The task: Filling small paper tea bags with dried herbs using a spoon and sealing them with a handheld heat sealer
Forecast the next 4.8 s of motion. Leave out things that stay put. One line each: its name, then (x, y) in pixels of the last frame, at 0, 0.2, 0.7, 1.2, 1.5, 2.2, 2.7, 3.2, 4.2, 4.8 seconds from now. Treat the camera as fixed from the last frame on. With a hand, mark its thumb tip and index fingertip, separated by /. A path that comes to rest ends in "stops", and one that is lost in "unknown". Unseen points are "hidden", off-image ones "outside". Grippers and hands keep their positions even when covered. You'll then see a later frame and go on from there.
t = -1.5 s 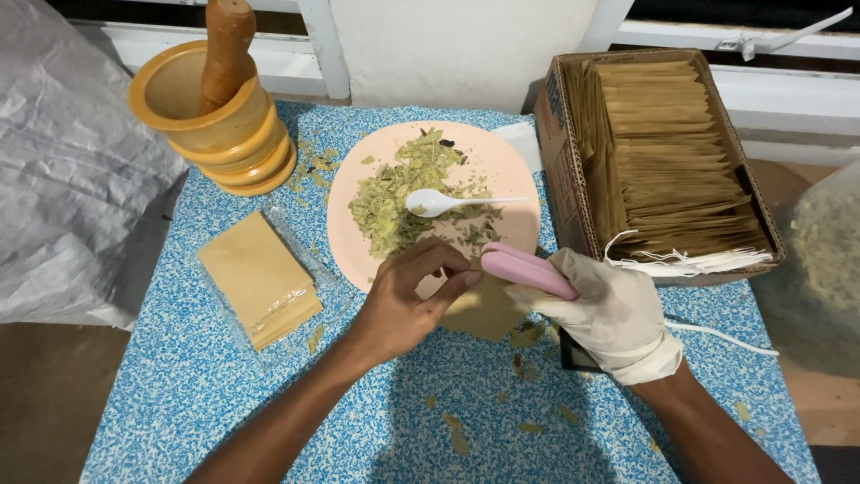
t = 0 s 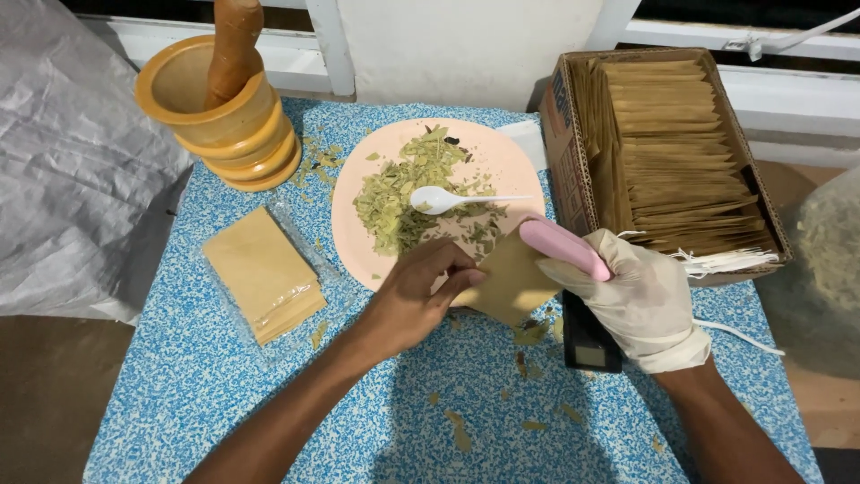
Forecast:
pink handheld heat sealer: (563, 249) (563, 249) (559, 251) (540, 263) (536, 265) (528, 264) (525, 259) (521, 258) (533, 272) (532, 274)
brown paper tea bag: (511, 280) (510, 281) (509, 283) (498, 297) (496, 300) (489, 302) (490, 297) (487, 293) (495, 303) (495, 303)
left hand: (476, 275)/(470, 282) (477, 277)/(468, 286) (481, 279)/(475, 280) (480, 278)/(474, 280) (479, 273)/(475, 278) (469, 267)/(472, 276) (472, 263)/(474, 268) (469, 261)/(466, 261) (485, 273)/(478, 275) (484, 273)/(479, 277)
right hand: (550, 282)/(580, 285) (551, 285)/(581, 288) (554, 284)/(586, 290) (550, 296)/(583, 303) (549, 297)/(582, 306) (527, 293)/(565, 303) (524, 274)/(548, 284) (525, 275)/(548, 282) (531, 296)/(552, 297) (528, 298)/(550, 295)

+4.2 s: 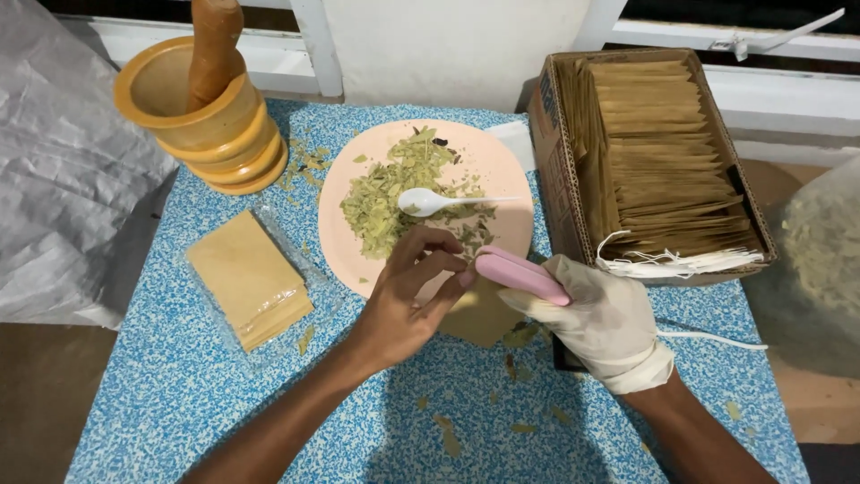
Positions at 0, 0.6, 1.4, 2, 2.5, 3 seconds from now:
pink handheld heat sealer: (521, 274) (520, 275) (521, 276) (520, 276) (620, 322) (684, 342)
brown paper tea bag: (481, 307) (481, 307) (482, 309) (481, 310) (483, 283) (474, 280)
left hand: (471, 276)/(464, 278) (470, 276)/(465, 280) (472, 275)/(467, 278) (471, 274)/(469, 276) (454, 262)/(458, 265) (443, 258)/(446, 260)
right hand: (519, 298)/(540, 299) (516, 300)/(538, 297) (519, 289)/(546, 284) (514, 292)/(547, 273) (609, 359)/(606, 307) (677, 362)/(680, 328)

